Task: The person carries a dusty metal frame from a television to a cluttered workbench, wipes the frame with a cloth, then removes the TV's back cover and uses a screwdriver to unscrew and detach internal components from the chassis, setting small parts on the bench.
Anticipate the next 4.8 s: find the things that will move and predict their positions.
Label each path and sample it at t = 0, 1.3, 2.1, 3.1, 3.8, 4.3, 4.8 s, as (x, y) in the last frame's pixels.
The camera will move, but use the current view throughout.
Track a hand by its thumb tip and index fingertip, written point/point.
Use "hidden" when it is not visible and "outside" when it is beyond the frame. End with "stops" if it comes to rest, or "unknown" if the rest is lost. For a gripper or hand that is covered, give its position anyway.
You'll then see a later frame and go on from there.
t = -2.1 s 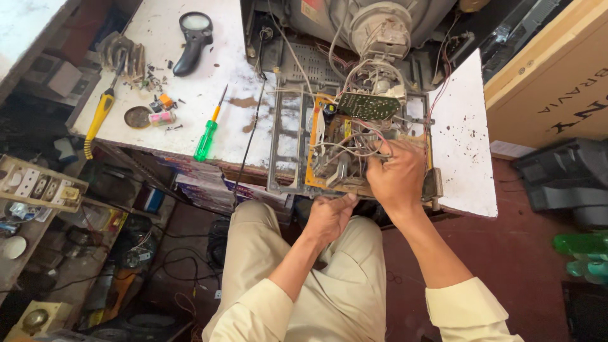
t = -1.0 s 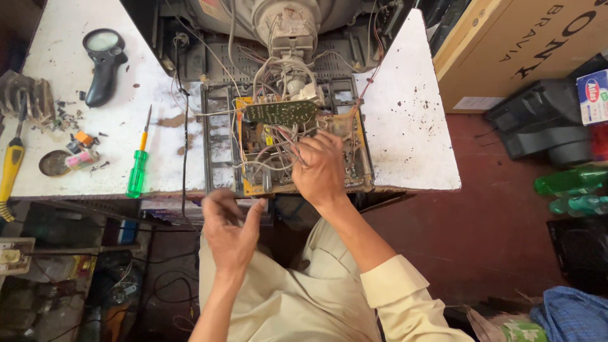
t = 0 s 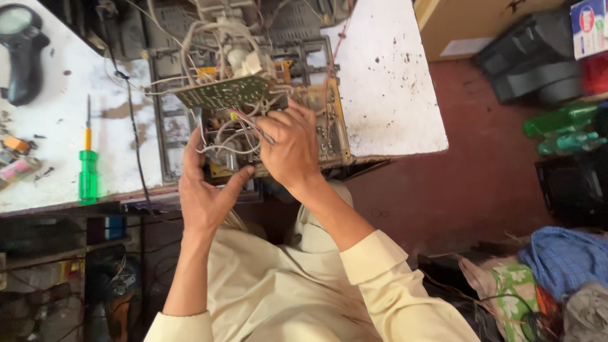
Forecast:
dusty yellow-brown main circuit board: (266, 131) (272, 133) (272, 129) (277, 127) (274, 128) (267, 120) (267, 119)
left hand: (249, 170)/(200, 129) (248, 167)/(209, 131) (243, 176)/(200, 125) (243, 177)/(204, 126) (248, 174)/(206, 148) (252, 169)/(211, 151) (251, 167)/(213, 153)
right hand: (259, 132)/(258, 124) (280, 153)/(272, 123) (331, 148)/(338, 130) (336, 147)/(343, 133) (333, 142)/(343, 128) (302, 152)/(308, 115) (296, 125)/(270, 97)

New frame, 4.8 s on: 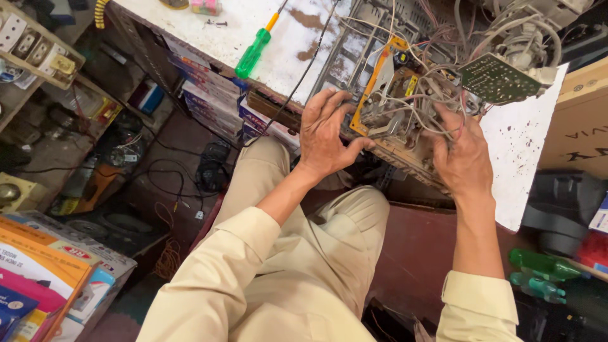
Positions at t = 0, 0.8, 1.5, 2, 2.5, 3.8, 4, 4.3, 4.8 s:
dusty yellow-brown main circuit board: (420, 114) (421, 115) (420, 118) (418, 118) (408, 126) (403, 129) (409, 127) stops
left hand: (370, 141)/(352, 108) (372, 141)/(353, 108) (370, 142)/(350, 111) (369, 145)/(344, 116) (360, 144)/(340, 115) (350, 147)/(325, 123) (353, 145)/(328, 122) (357, 143)/(333, 120) (359, 144)/(334, 123)
right hand: (432, 135)/(441, 100) (442, 130)/(445, 117) (435, 132)/(438, 122) (469, 157)/(477, 140) (447, 191)/(456, 175) (445, 192)/(455, 176) (452, 191)/(472, 163) (463, 186)/(474, 155) (474, 177)/(454, 168)

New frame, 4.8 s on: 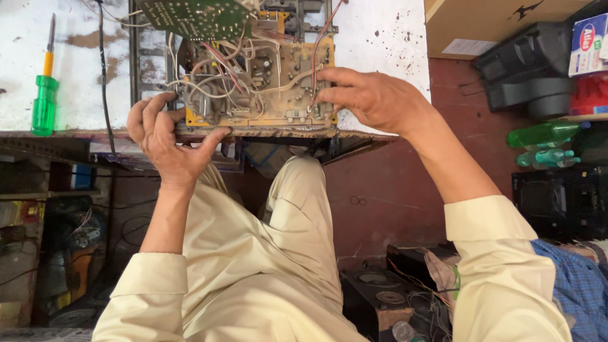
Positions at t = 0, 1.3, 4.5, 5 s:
left hand: (226, 126)/(184, 120) (228, 125)/(184, 119) outside outside
right hand: (351, 99)/(322, 102) (346, 107)/(319, 103) (439, 158)/(438, 149) (435, 184)/(430, 177)

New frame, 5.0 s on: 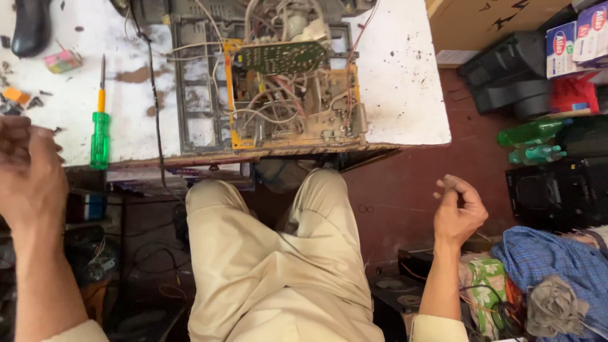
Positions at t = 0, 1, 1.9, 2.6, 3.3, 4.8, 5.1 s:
green-handled screwdriver: (101, 119) (101, 119) (101, 119) (101, 119) (102, 117) (412, 222) (440, 144)
left hand: (41, 130)/(36, 126) (338, 205)/(338, 193) (305, 188)/(300, 179) (140, 187)/(130, 181) (126, 146)/(94, 136) (406, 264)/(398, 229) (364, 209)/(357, 198)
right hand: (454, 185)/(449, 179) (351, 211)/(348, 202) (374, 147)/(373, 145) (380, 133)/(381, 130) (380, 133)/(377, 128) (394, 216)/(397, 198) (418, 140)/(422, 138)

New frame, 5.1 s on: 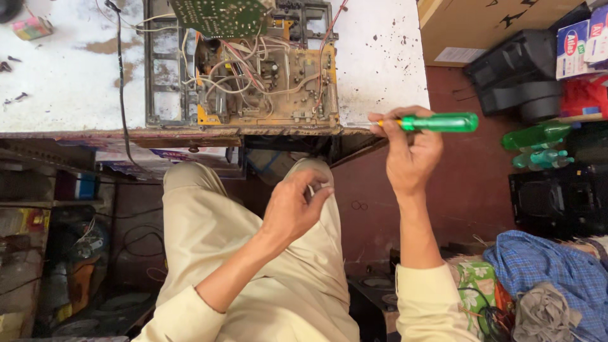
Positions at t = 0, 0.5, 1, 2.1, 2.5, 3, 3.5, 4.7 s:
green-handled screwdriver: (410, 123) (387, 105) (266, 184) (196, 192) (201, 196) (221, 190) (289, 182) (372, 104)
left hand: (331, 191)/(325, 180) (315, 180)/(309, 170) (235, 164)/(239, 160) (118, 162)/(131, 171) (127, 163)/(140, 171) (181, 153)/(190, 163) (275, 142)/(273, 134) (282, 175)/(296, 153)
right hand: (389, 119)/(393, 118) (368, 105)/(372, 104) (281, 191)/(280, 175) (199, 206)/(206, 194) (199, 208)/(203, 200) (217, 200)/(221, 194) (332, 197)/(322, 179) (347, 111)/(356, 109)

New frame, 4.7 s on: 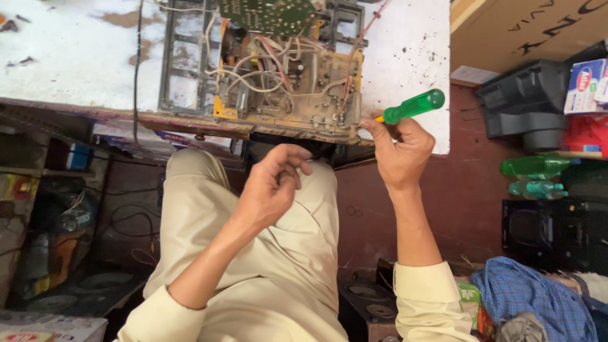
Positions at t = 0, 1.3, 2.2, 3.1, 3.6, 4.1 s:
green-handled screwdriver: (394, 115) (401, 98) hidden hidden (413, 119) (411, 125)
left hand: (290, 176)/(308, 155) (266, 157)/(264, 150) outside outside (191, 125)/(196, 116) (211, 122)/(220, 110)
right hand: (367, 119)/(376, 118) (430, 92)/(440, 88) unknown

